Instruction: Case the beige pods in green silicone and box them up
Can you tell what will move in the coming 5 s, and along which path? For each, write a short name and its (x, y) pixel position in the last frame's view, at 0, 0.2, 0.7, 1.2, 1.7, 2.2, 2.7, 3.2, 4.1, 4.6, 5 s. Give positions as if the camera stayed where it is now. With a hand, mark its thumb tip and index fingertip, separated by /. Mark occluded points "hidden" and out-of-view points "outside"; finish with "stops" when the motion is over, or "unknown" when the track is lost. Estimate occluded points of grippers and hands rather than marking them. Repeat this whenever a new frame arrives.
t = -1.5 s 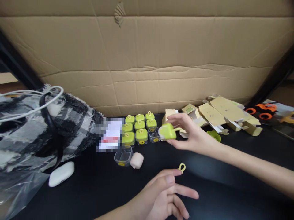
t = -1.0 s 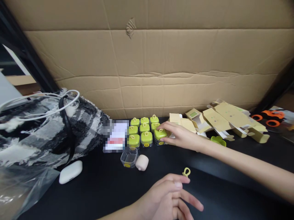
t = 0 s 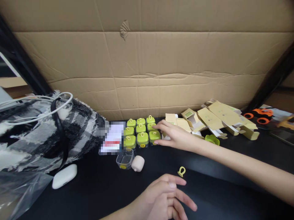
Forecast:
green case lid: (212, 140) (212, 140) (213, 140) (201, 158) (179, 175) (179, 173) (181, 175) (181, 176) (182, 177) (182, 177) (187, 184)
yellow ring loop: (181, 172) (181, 174) (200, 174) (218, 175) (197, 179) (181, 173) hidden hidden hidden hidden (182, 185)
left hand: (175, 182)/(184, 185) (178, 186)/(184, 195) (187, 197)/(188, 201) (175, 175)/(184, 180) (178, 175)/(180, 173) (178, 176)/(182, 171) (182, 178)/(182, 177) (182, 179)/(182, 177) (184, 182)/(184, 174) (180, 179)/(184, 169) (173, 176)/(183, 168)
right hand: (157, 142)/(152, 133) (178, 168)/(169, 165) (209, 149)/(209, 148) (219, 174)/(216, 175) (195, 184)/(196, 181) (189, 178)/(182, 181) (193, 181)/(184, 186) (193, 181)/(187, 189) (192, 183)/(188, 196) (192, 183)/(188, 190) (184, 179)/(181, 185)

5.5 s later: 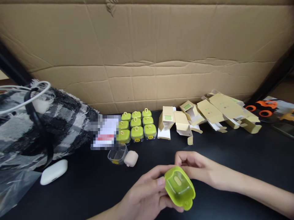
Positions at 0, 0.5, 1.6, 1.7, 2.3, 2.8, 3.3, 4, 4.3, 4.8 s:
green case lid: (179, 188) (188, 212) (166, 176) (164, 176) (168, 182) (168, 189) (167, 188) (174, 185) (170, 180) (188, 151)
yellow ring loop: (177, 180) (187, 210) hidden hidden hidden hidden hidden hidden hidden hidden
beige pod: (131, 158) (131, 158) (172, 165) (170, 170) (170, 174) (176, 188) (177, 191) (174, 185) (169, 180) (179, 150)
clear case base with smiley: (118, 155) (118, 155) (118, 155) (118, 155) (118, 155) (118, 155) (118, 155) (118, 155) (118, 155) (128, 159)
left hand: (166, 178)/(179, 171) (174, 199)/(188, 192) (162, 168)/(174, 167) (161, 168)/(173, 166) (165, 172)/(173, 169) (170, 186)/(168, 181) (172, 187)/(171, 181) (167, 181)/(171, 175) (160, 173)/(174, 175) (139, 165)/(138, 167)
right hand: (175, 172)/(182, 175) (163, 153)/(156, 152) (176, 174)/(168, 158) (174, 180)/(164, 163) (172, 184)/(160, 167) (175, 190)/(170, 191) (179, 194)/(170, 194) (174, 197)/(164, 183) (178, 204)/(167, 171) (181, 164)/(178, 142)

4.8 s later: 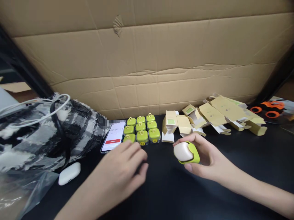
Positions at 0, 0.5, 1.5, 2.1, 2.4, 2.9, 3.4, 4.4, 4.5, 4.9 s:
green case lid: (191, 153) (187, 159) (173, 176) (173, 177) (173, 179) (132, 159) (125, 151) stops
yellow ring loop: hidden hidden (174, 170) (173, 171) (173, 175) (132, 156) (125, 148) hidden hidden hidden
beige pod: (182, 152) (179, 159) hidden hidden hidden hidden hidden hidden hidden hidden
clear case base with smiley: (136, 161) (146, 166) (165, 180) (165, 182) (165, 184) (134, 168) (126, 160) stops
tan carton with green label: (170, 123) (170, 123) (170, 123) (170, 123) (170, 123) (170, 123) (170, 123) (184, 161) (183, 161) (176, 159)
left hand: (146, 166)/(145, 168) (145, 173)/(149, 178) (175, 193)/(164, 166) (173, 192)/(167, 167) (167, 193)/(170, 169) (125, 167)/(137, 156) (124, 161)/(132, 141) outside/(177, 157) (182, 215)/(175, 156) (181, 212)/(182, 164)
right hand: (184, 165)/(181, 145) (183, 173)/(176, 148) (177, 189)/(166, 170) (177, 190)/(167, 176) (177, 196)/(166, 176) unknown

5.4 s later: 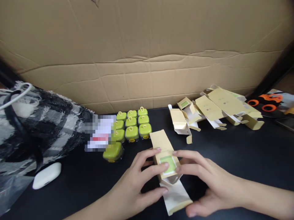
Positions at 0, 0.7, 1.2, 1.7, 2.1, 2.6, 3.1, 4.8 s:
tan carton with green label: (165, 160) (169, 163) (170, 163) (173, 170) (173, 170) (194, 147) (155, 105) (156, 105)
tan carton with green label: (179, 120) (179, 120) (179, 120) (179, 120) (179, 120) (179, 120) (179, 120) (171, 152)
left hand: (162, 189)/(171, 169) (162, 192)/(172, 172) (162, 189)/(175, 179) (167, 201)/(176, 187) (166, 199)/(173, 189) (164, 201)/(175, 192) (158, 197)/(171, 183) unknown
right hand: (188, 217)/(176, 173) (190, 191)/(182, 185) (187, 188)/(176, 172) (188, 199)/(180, 183) (192, 203)/(183, 149) (187, 156)/(182, 128) (152, 104)/(151, 101) (178, 163)/(169, 151)

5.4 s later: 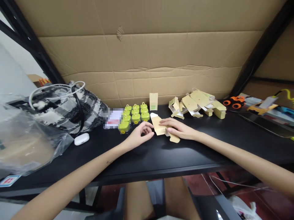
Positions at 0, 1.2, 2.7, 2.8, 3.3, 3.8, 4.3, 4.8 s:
tan carton with green label: (159, 126) (157, 127) (156, 123) (156, 123) (155, 121) (156, 120) (161, 121) (154, 106)
left hand: (155, 133)/(156, 128) (155, 146)/(160, 132) (150, 144)/(160, 131) (151, 143)/(159, 132) (153, 140)/(158, 135) (151, 137)/(159, 134) (153, 141)/(161, 137) (151, 145)/(158, 139)
right hand: (166, 131)/(159, 126) (171, 157)/(162, 134) (166, 140)/(163, 138) (166, 141)/(163, 138) (165, 136)/(162, 133) (165, 139)/(157, 126) (166, 136)/(164, 115) (156, 113)/(156, 108)

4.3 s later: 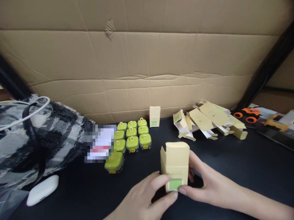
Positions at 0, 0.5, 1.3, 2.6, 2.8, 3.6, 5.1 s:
tan carton with green label: (176, 166) (158, 126) (159, 124) stops
tan carton with green label: (215, 116) (215, 116) (213, 111) (169, 172) (170, 171) (166, 171) (171, 162)
left hand: (163, 197)/(176, 191) (159, 197)/(169, 185) (157, 195)/(167, 187) (164, 210)/(169, 181) (161, 204)/(170, 180) (162, 203)/(168, 180) (167, 198)/(176, 195)
right hand: (181, 182)/(175, 145) (159, 133)/(158, 127) (208, 115)/(216, 107) outside/(184, 199) outside/(182, 204) (189, 214)/(183, 212) (176, 169)/(173, 146)

